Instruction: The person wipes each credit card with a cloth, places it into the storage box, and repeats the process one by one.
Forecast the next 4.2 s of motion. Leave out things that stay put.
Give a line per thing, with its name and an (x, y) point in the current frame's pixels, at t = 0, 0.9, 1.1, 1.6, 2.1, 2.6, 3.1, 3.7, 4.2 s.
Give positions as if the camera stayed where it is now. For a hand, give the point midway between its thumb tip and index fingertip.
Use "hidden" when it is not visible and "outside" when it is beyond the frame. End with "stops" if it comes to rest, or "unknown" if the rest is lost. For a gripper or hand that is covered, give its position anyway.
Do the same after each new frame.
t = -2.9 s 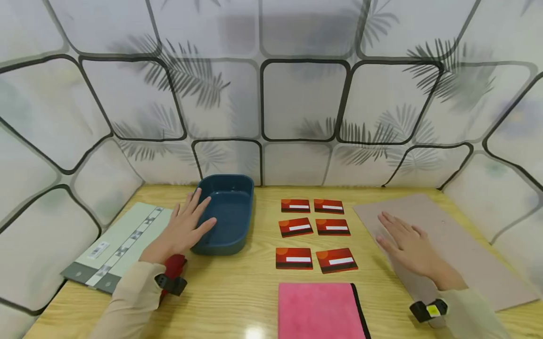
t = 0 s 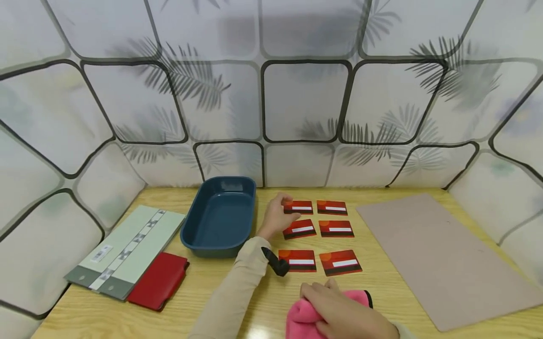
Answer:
pink cloth with black trim: (316, 318) (325, 313) (325, 313) (326, 312) (324, 312) (323, 312) (322, 312) (331, 308) (349, 308)
red credit card: (298, 207) (299, 207) (300, 206) (301, 209) (301, 209) (299, 206) (298, 204) (310, 202) (321, 210)
left hand: (295, 206) (297, 202) (299, 205) (300, 207) (299, 209) (298, 206) (298, 203) (307, 198) (316, 205)
right hand: (309, 315) (315, 315) (316, 316) (315, 315) (313, 315) (314, 315) (316, 314) (319, 305) (330, 277)

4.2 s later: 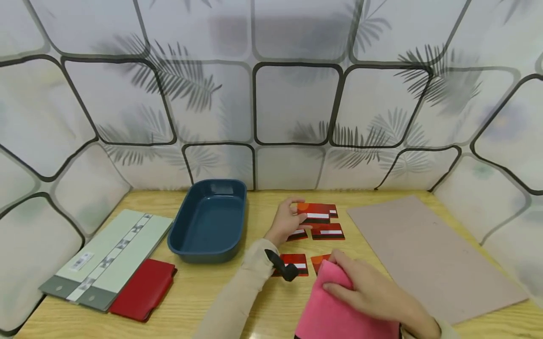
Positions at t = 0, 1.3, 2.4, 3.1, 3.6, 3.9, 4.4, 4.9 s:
pink cloth with black trim: (344, 311) (332, 267) (324, 252) (335, 250) (345, 245) (330, 250) stops
red credit card: (313, 213) (304, 227) (294, 221) (297, 230) (303, 228) (296, 228) stops
left hand: (307, 207) (305, 226) (299, 223) (292, 229) (291, 227) (296, 228) (298, 229) (294, 226)
right hand: (323, 279) (314, 236) (303, 223) (310, 221) (321, 216) (308, 222) (303, 224) (308, 220)

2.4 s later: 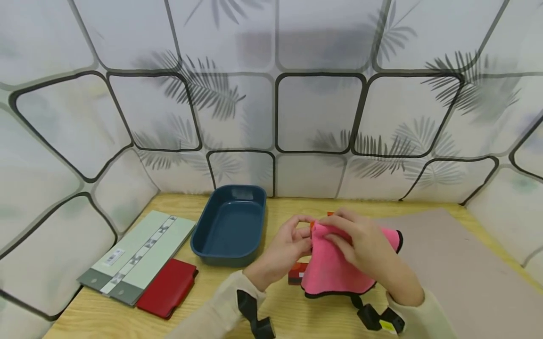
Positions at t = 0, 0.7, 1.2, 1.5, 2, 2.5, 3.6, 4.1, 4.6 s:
pink cloth with black trim: (344, 262) (355, 260) (366, 256) (349, 260) (344, 260) (347, 258) (354, 252) (342, 259) (350, 259)
red credit card: (313, 229) (316, 237) (323, 236) (315, 235) (313, 230) (314, 233) (318, 233) (311, 231) (314, 236)
right hand: (322, 230) (330, 229) (340, 225) (327, 230) (323, 232) (327, 228) (332, 221) (319, 230) (327, 228)

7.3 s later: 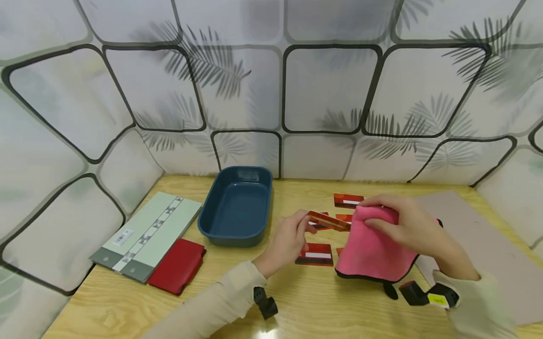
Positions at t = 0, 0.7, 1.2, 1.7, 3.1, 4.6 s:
pink cloth with black trim: (380, 245) (371, 256) (373, 259) (369, 262) (381, 262) (379, 270)
red credit card: (329, 221) (326, 224) (327, 227) (328, 238) (331, 247) (331, 253)
left hand: (313, 222) (313, 233) (318, 232) (324, 233) (321, 241) (321, 248)
right hand: (361, 216) (352, 227) (351, 232) (343, 232) (346, 236) (344, 246)

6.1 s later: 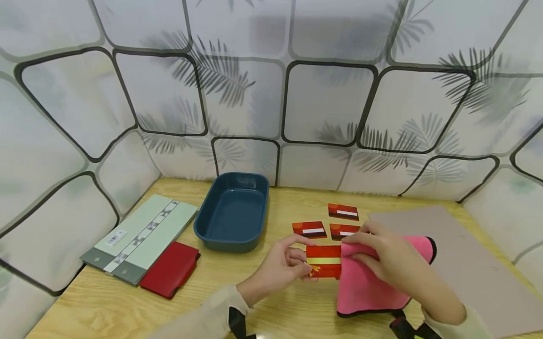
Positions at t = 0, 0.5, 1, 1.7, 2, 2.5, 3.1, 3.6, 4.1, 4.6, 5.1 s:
pink cloth with black trim: (378, 279) (394, 300) (386, 303) (391, 304) (392, 304) (396, 301) (397, 299) (403, 296) (401, 306) (397, 323) (389, 319)
red credit card: (327, 261) (289, 219) (248, 183) (247, 192) (250, 196) (247, 202) stops
left hand: (313, 257) (271, 218) (235, 182) (238, 184) (239, 186) (239, 185) (277, 178) (312, 189) (327, 201) (334, 207) (335, 209)
right hand: (346, 253) (359, 270) (356, 274) (358, 275) (361, 277) (365, 272) (366, 268) (372, 261) (374, 270) (372, 289) (370, 310)

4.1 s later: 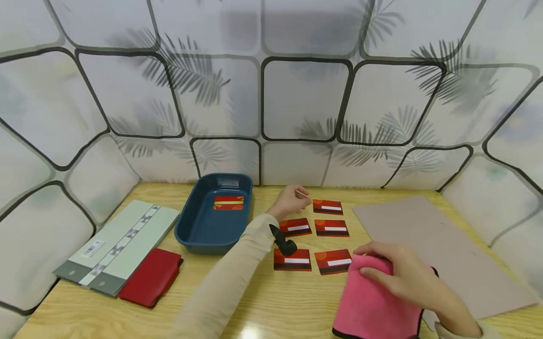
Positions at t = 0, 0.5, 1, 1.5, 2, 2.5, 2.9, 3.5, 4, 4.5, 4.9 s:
pink cloth with black trim: (380, 299) (376, 316) (369, 312) (368, 316) (367, 320) (364, 313) (348, 288) (327, 262) (324, 256) (321, 256) (340, 249)
red credit card: (327, 206) (327, 206) (328, 207) (327, 204) (325, 192) (335, 204) (323, 228) (307, 223) (309, 218) (305, 218) (310, 223)
left hand: (310, 198) (317, 203) (319, 205) (318, 207) (315, 189) (321, 199) (309, 221) (302, 224) (301, 220) (299, 221) (294, 219)
right hand: (354, 265) (352, 284) (351, 305) (351, 310) (348, 303) (348, 286) (337, 254) (315, 234) (312, 228) (307, 226) (331, 220)

